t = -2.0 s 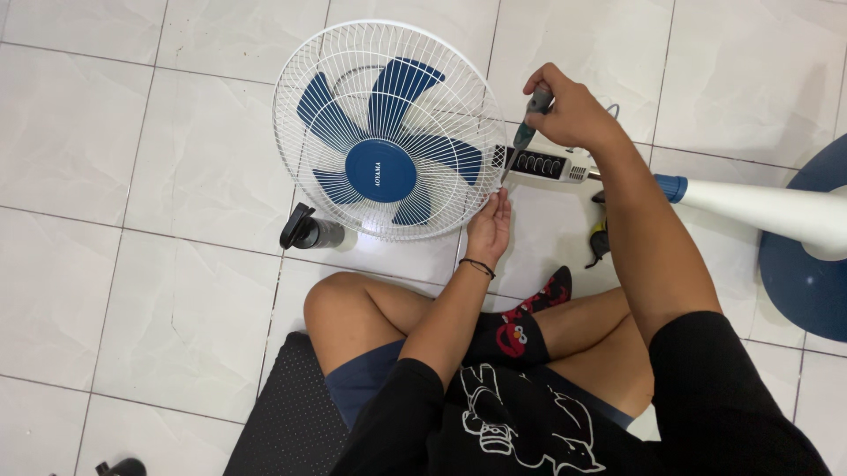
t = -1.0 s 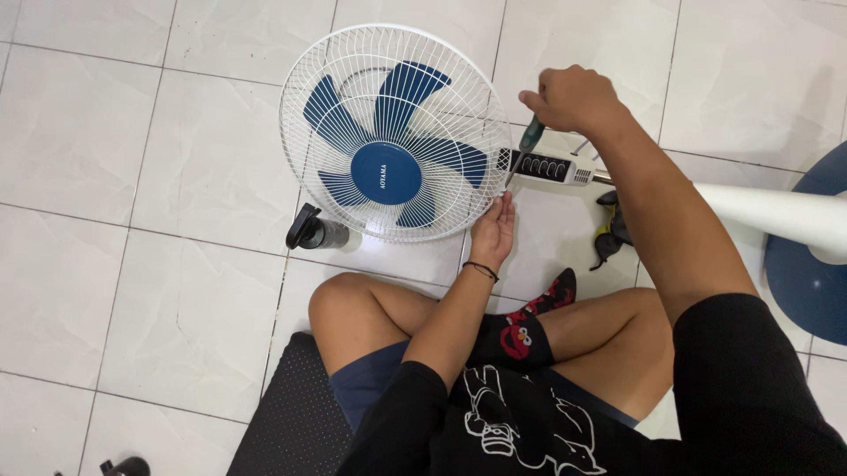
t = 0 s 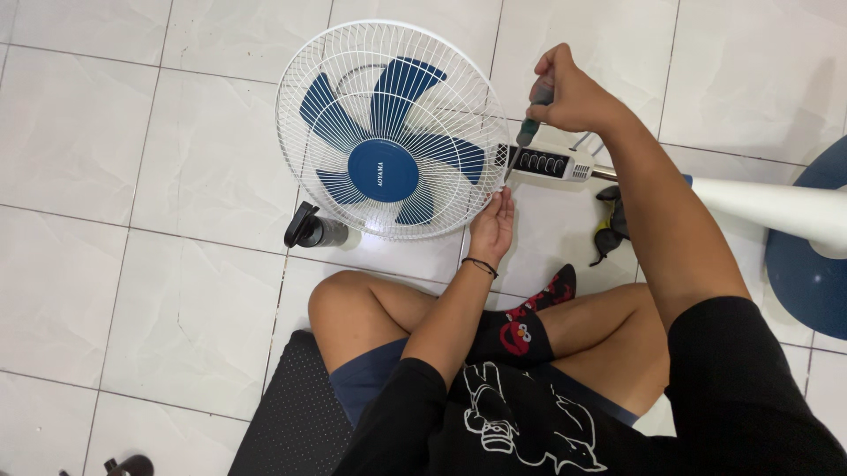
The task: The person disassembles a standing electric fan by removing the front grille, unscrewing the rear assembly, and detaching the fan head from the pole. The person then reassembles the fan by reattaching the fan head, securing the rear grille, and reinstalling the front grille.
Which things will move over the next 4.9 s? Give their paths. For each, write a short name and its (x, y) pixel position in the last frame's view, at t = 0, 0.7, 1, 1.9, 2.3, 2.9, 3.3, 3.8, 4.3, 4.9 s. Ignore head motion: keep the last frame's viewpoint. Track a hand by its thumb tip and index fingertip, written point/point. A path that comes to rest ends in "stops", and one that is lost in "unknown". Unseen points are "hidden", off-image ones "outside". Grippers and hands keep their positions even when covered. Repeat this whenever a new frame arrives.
right hand: (529, 112)/(541, 74) (532, 100)/(540, 93) (527, 98)/(552, 73) (531, 93)/(534, 85) (538, 98)/(542, 79) (529, 98)/(551, 69) (526, 91)/(540, 66) (534, 80)/(538, 73) (540, 81)/(541, 71) (540, 87)/(547, 71)

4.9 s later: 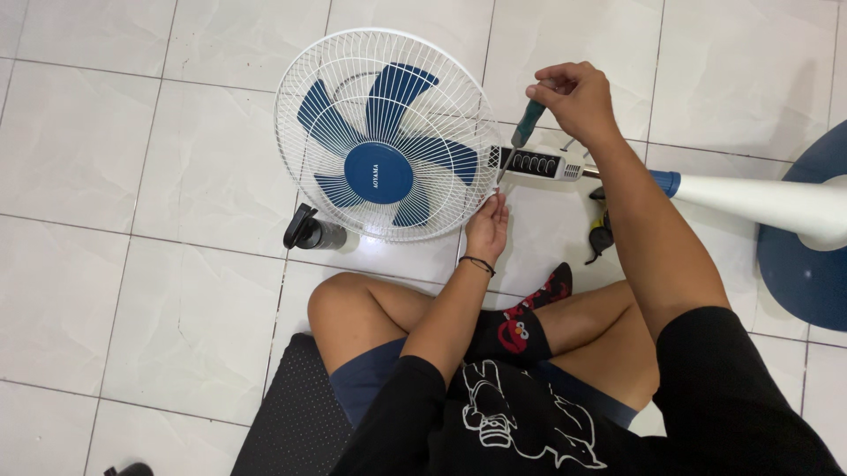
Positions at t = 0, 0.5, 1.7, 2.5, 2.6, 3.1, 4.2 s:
green-handled screwdriver: (523, 132) (526, 131) (524, 97) (522, 100) (521, 102) (526, 106) (522, 114)
left hand: (493, 198)/(492, 191) (494, 197)/(493, 189) (496, 162)/(497, 153) (494, 158)/(496, 153) (495, 159)/(497, 154) (500, 165)/(502, 161) (499, 185)/(499, 181)
right hand: (534, 92)/(540, 77) (535, 96)/(544, 74) (532, 59)/(544, 37) (524, 61)/(542, 38) (523, 64)/(544, 39) (529, 70)/(549, 58) (526, 99)/(532, 90)

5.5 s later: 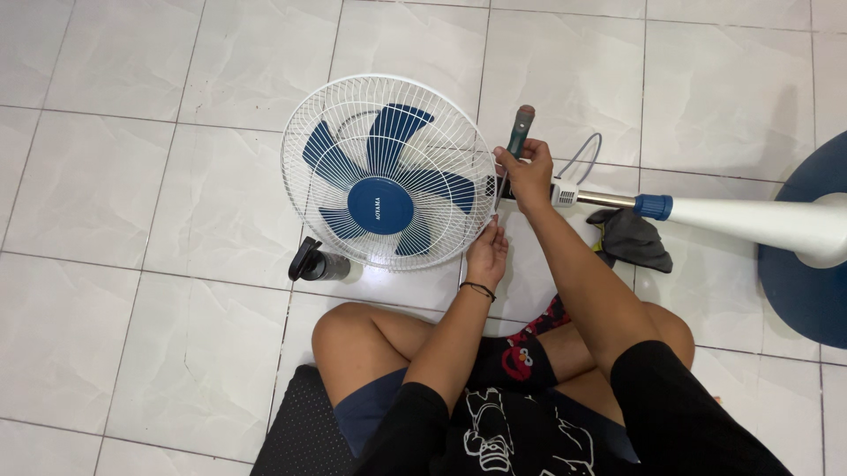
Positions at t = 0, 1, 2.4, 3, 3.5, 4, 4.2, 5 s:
green-handled screwdriver: (511, 156) (511, 155) (515, 155) (535, 164) (513, 186) (505, 192) (498, 195) (483, 215)
left hand: (493, 223)/(494, 218) (493, 222)/(495, 217) (495, 235)/(491, 217) (487, 224)/(491, 219) (484, 224)/(492, 219) (473, 244)/(480, 239) (458, 255)/(465, 248) (398, 274)/(379, 283)
right hand: (499, 149)/(519, 143) (515, 148)/(510, 143) (517, 148)/(521, 138) (516, 161)/(522, 158) (495, 187)/(499, 186) (490, 195)/(497, 193) (482, 197)/(487, 193) (467, 219)/(467, 213)

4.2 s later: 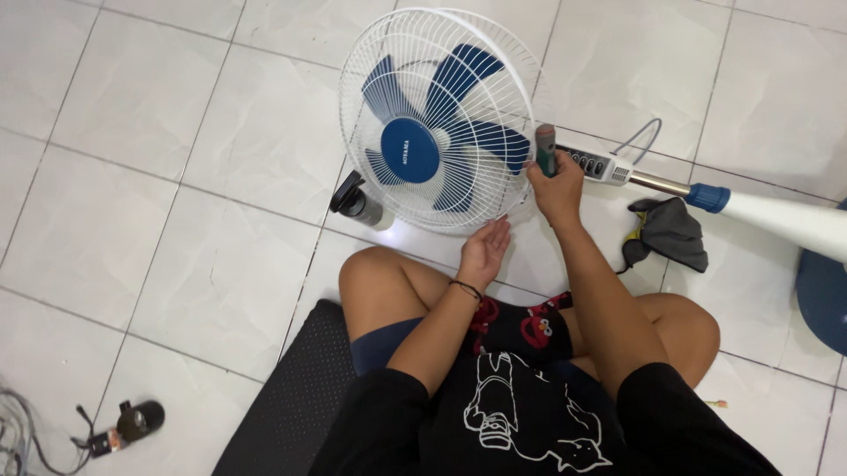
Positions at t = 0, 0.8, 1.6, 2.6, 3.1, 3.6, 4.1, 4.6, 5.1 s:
green-handled screwdriver: (547, 163) (527, 181) (514, 191) (837, 295) outside (844, 122) (785, 110) (775, 113) (796, 132)
white front grille with blue badge: (429, 130) (424, 140) (419, 146) (712, 152) outside (753, 12) (696, 31) stops
white plastic rim ring: (439, 120) (434, 130) (427, 136) (737, 158) outside (750, 24) (694, 38) (689, 37) (687, 44)
black spray bottle: (357, 202) (357, 202) (346, 206) (328, 216) stops
left hand: (490, 222)/(497, 217) (429, 231)/(406, 238) (350, 206)/(327, 197) (521, 197)/(522, 169) (633, 194)/(643, 167) (617, 48)/(611, 35) (592, 74)/(580, 68) (605, 78)/(579, 79) (616, 201)/(620, 190)
right hand: (529, 163)/(535, 159) (511, 183)/(511, 177) (493, 196)/(492, 183) outside outside (845, 95)/(842, 92) (768, 93)/(764, 96) (757, 106)/(755, 112) (782, 126)/(770, 128)

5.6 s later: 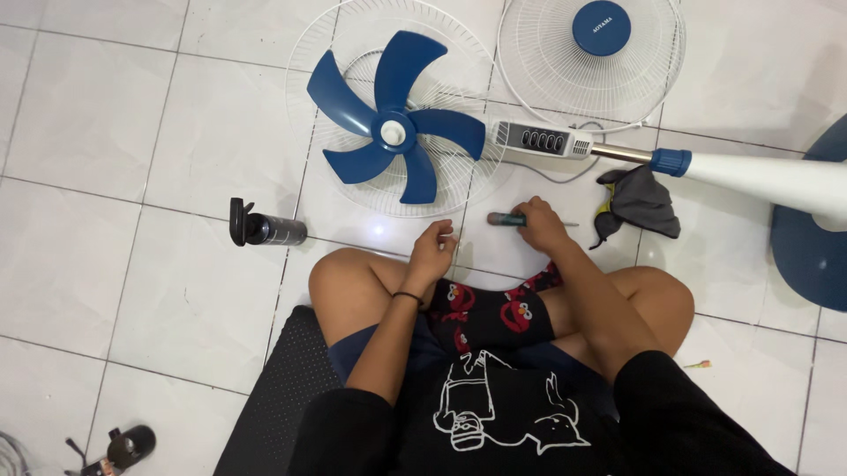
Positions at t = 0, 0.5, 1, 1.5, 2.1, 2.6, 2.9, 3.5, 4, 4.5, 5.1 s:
green-handled screwdriver: (524, 221) (532, 247) stops
white front grille with blue badge: (596, 37) (596, 37) (596, 49) (594, 47) (592, 55) stops
white plastic rim ring: (592, 46) (592, 46) (587, 66) (587, 62) (624, 8) (745, 46) outside (413, 23) (118, 106) (249, 147) (268, 140)
left hand: (454, 237)/(451, 221) (552, 174)/(551, 156) (542, 72)/(493, 90) (549, 92)/(502, 96) (552, 76)/(528, 52) (615, 103)/(604, 84) (611, 83)/(590, 68) (319, 92)/(263, 61) (153, 189)/(117, 188) (242, 215)/(223, 212) (217, 262)/(213, 258)
right hand: (521, 229)/(514, 215) (636, 113)/(643, 105) (676, 97)/(670, 114) (666, 98)/(662, 103) (707, 86)/(717, 79) (777, 122)/(771, 127) (766, 75)/(766, 75) (497, 63)/(502, 41) (328, 176)/(325, 166) (358, 218)/(356, 213) (442, 219)/(443, 211)

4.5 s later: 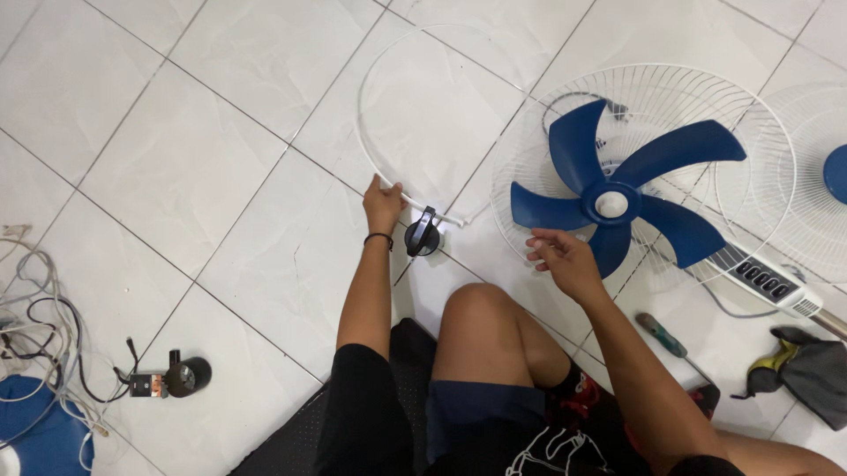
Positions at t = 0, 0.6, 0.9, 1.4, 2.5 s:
white plastic rim ring: (443, 126) (471, 127) stops
blue and white standing fan: (802, 303) (802, 303) (802, 303) (791, 270) (811, 280)
left hand: (398, 185)/(377, 175) (388, 235)/(383, 230) (545, 221)/(537, 202) (508, 202)/(476, 182) (547, 245)/(513, 232)
right hand: (539, 243)/(533, 234) (622, 275)/(622, 265) (698, 277)/(711, 265) outside outside

